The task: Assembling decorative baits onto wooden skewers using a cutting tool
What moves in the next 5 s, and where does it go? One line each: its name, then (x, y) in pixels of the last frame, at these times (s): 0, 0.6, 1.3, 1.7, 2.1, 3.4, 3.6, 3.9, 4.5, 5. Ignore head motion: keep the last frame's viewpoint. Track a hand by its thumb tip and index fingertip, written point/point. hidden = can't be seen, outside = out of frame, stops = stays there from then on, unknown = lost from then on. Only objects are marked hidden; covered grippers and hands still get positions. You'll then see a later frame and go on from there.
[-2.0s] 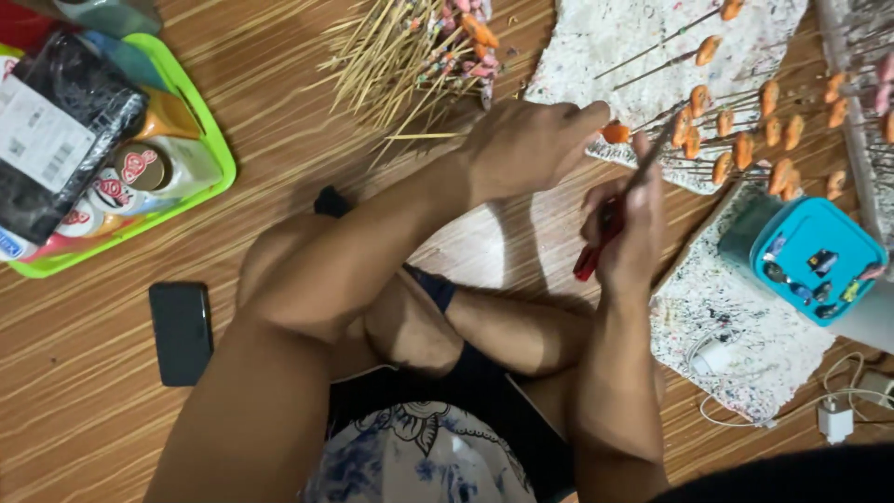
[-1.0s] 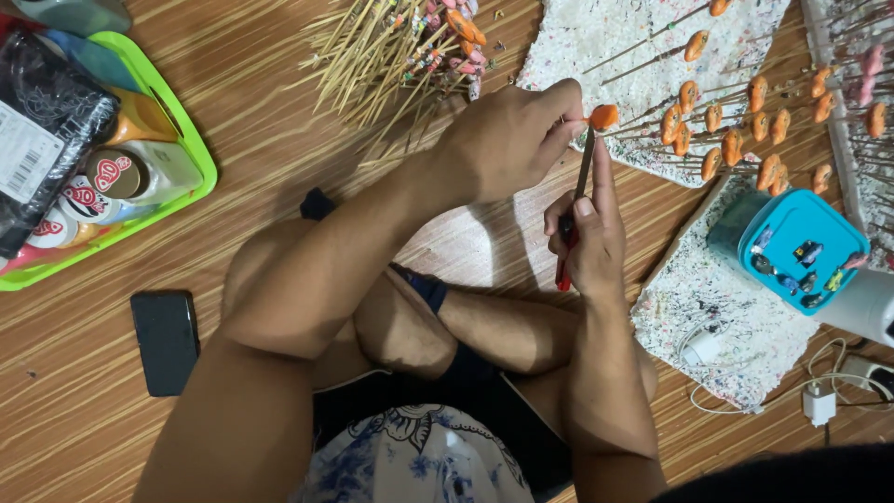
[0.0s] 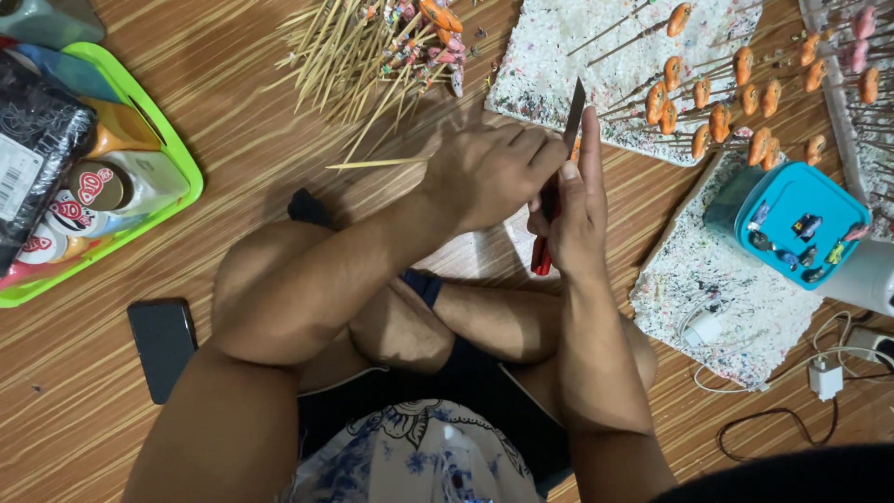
red utility knife: (556, 182) (556, 181) (580, 178) (586, 178) (589, 170) (578, 169) (580, 164) (581, 166) (659, 155) (719, 137)
orange bait on a wooden skewer: (574, 148) (566, 157) (557, 167) (564, 161) (571, 155) outside outside stops
left hand: (547, 176)/(541, 149) (551, 152)/(540, 140) (539, 163)/(543, 151) (544, 160)/(554, 145) (546, 151)/(556, 137) (400, 31)/(383, 11) (412, 39)/(395, 14) (447, 53)/(422, 58) (511, 80)/(503, 67) (650, 42)/outside
right hand: (571, 168)/(597, 117) (574, 161)/(578, 108) (571, 163)/(560, 163) (576, 161)/(565, 162) (583, 154)/(570, 151) (559, 150)/(549, 145) (559, 150)/(550, 139) (561, 145)/(557, 135) (635, 133)/(658, 102) (689, 110)/(748, 66)

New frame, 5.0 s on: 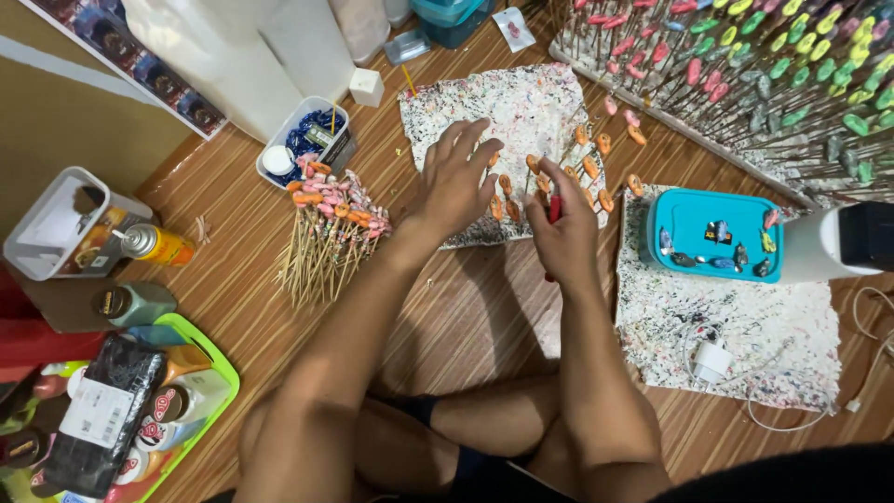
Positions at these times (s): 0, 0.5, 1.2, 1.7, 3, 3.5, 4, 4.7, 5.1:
red utility knife: (555, 210) (550, 206) (551, 205) (530, 223) (496, 268) stops
orange bait on a wooden skewer: (492, 159) (499, 153) (510, 144) (414, 208) (463, 252) stops
left hand: (491, 176)/(499, 146) (504, 171)/(483, 152) (513, 162)/(502, 142) (417, 223)/(409, 212) (446, 265)/(449, 254) stops
right hand: (524, 203)/(540, 167) (522, 204)/(536, 168) (525, 200)/(540, 162) (501, 205)/(511, 173) (475, 263)/(474, 253) (474, 259)/(474, 247) (480, 260)/(478, 248) stops

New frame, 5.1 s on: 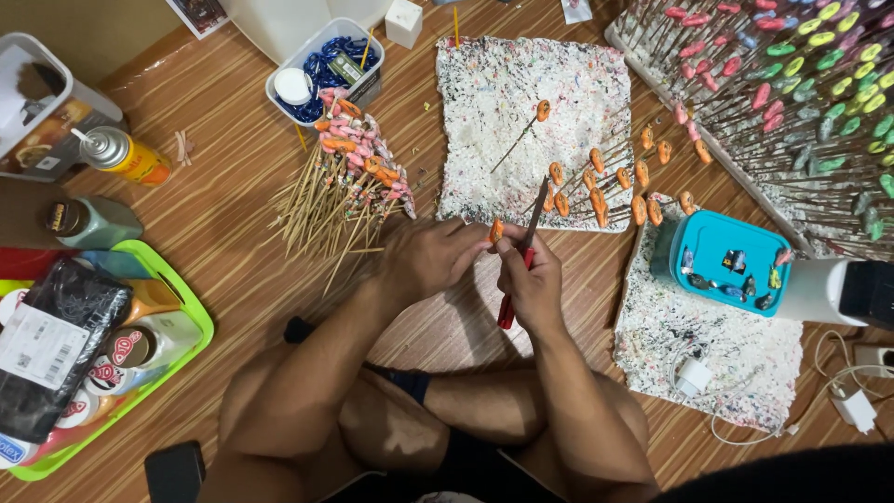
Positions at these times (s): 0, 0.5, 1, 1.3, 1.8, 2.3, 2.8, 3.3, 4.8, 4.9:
red utility knife: (525, 253) (524, 254) (524, 252) (522, 254) (489, 274) (502, 264) (510, 262) (505, 226) (499, 221) (497, 222)
orange bait on a wooden skewer: (496, 232) (495, 231) (495, 230) (487, 217) (473, 201) (474, 200) (475, 198) (510, 224) (508, 212) (507, 215)
left hand: (481, 244)/(486, 234) (480, 245)/(485, 235) (482, 249)/(483, 235) (469, 235)/(475, 222) (458, 220)/(460, 205) (458, 216)/(453, 210) (459, 213)/(459, 204) (500, 254)/(499, 224) (492, 244)/(487, 218) (491, 244)/(489, 220)
right hand: (506, 247)/(503, 233) (505, 246)/(503, 231) (504, 244)/(503, 231) (520, 241)/(510, 215) (495, 268)/(499, 217) (497, 278)/(485, 235) (528, 269)/(490, 234) (502, 260)/(513, 214) (486, 271)/(491, 222) (486, 270)/(487, 225)

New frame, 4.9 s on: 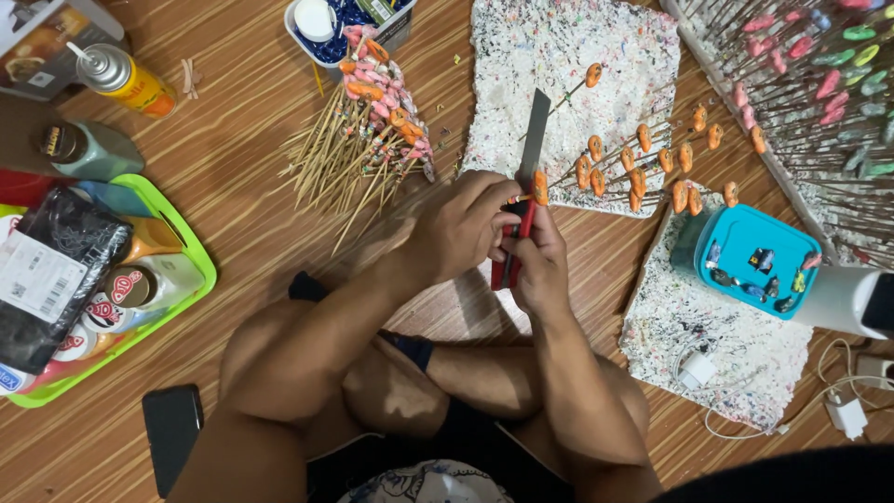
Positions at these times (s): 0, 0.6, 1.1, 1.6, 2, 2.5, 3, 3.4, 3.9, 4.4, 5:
red utility knife: (522, 193) (536, 198) (535, 209) (535, 218) (530, 220) (524, 226) (513, 238) (510, 237) (511, 244) (519, 229) (507, 232)
orange bait on a wooden skewer: (539, 187) (507, 184) (504, 176) (505, 172) (506, 173) (513, 176) (510, 163) (504, 156) (510, 169) (515, 195) (515, 199)
left hand: (517, 217)/(519, 191) (493, 196)/(503, 163) (492, 188)/(493, 170) (488, 187)/(494, 173) (490, 187)/(495, 174) (497, 191)/(502, 179) (485, 179)/(486, 166) (479, 169)/(479, 159) (481, 182)/(485, 176) (495, 206)/(493, 204) (486, 190)/(480, 192)
right hand: (504, 243)/(512, 196) (561, 201)/(527, 184) (552, 206)/(519, 208) (526, 224)/(520, 215) (559, 204)/(514, 200) (536, 225)/(535, 173) (521, 231)/(534, 175) (518, 233)/(526, 179) (521, 226)/(536, 175) (528, 207)/(542, 159) (518, 214)/(535, 170)

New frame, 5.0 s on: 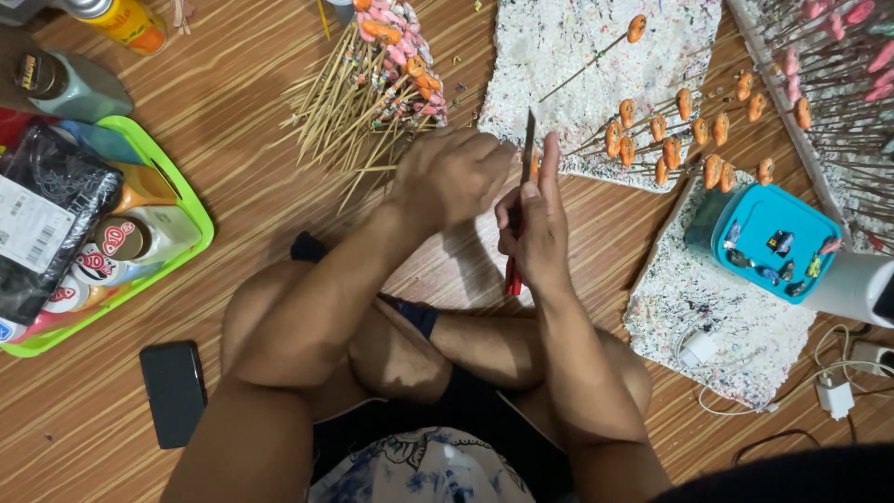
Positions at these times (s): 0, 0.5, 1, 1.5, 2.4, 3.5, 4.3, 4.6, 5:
red utility knife: (521, 204) (511, 210) (518, 206) (524, 203) (559, 191) (561, 189) (567, 193) (564, 195) (573, 195)
orange bait on a wooden skewer: (534, 169) (514, 130) (510, 136) (515, 140) (539, 182) (544, 171) (547, 177) (539, 192) (545, 175)
left hand: (503, 158)/(496, 159) (489, 150)/(468, 160) (489, 156)/(469, 176) (486, 154)/(484, 184) (521, 193)/(526, 182) (531, 180)/(525, 177) (536, 192)/(532, 176) (520, 203)/(520, 177) (526, 190)/(528, 181)
right hand: (534, 185)/(556, 138) (521, 196)/(542, 146) (526, 198)/(545, 141) (530, 198)/(548, 139) (551, 183)/(539, 165) (545, 182)/(550, 156) (556, 185)/(557, 141) (543, 196)/(537, 179) (551, 186)/(548, 180)

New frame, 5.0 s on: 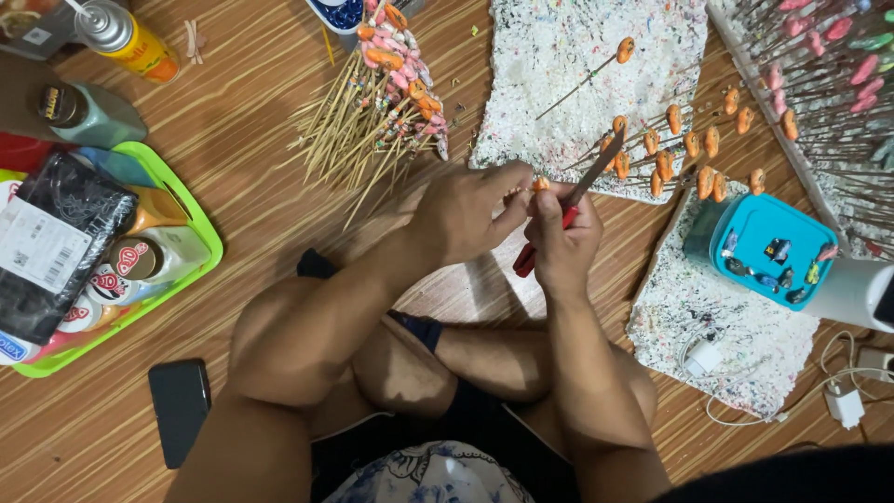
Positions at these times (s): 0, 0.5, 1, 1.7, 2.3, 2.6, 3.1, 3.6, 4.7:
red utility knife: (570, 204) (565, 205) (564, 198) (518, 217) (517, 213) (521, 212) (519, 211) (557, 198) (571, 187)
orange bait on a wooden skewer: (541, 184) (524, 173) (537, 178) (512, 142) (511, 140) (530, 162) (531, 181) (527, 193) (404, 73)
left hand: (523, 199)/(524, 191) (508, 180)/(501, 171) (514, 194)/(522, 175) (487, 162)/(476, 166) (486, 165)/(485, 170) (498, 185)/(496, 178) (508, 210)/(501, 167) (512, 205)/(500, 189) (398, 105)/(395, 89)
right hand: (548, 196)/(545, 190) (547, 195)/(554, 160) (546, 193)/(546, 169) (530, 212)/(532, 155) (526, 213)/(531, 156) (532, 204)/(539, 149) (531, 200)/(540, 148) (546, 189)/(533, 181) (559, 176)/(550, 157)

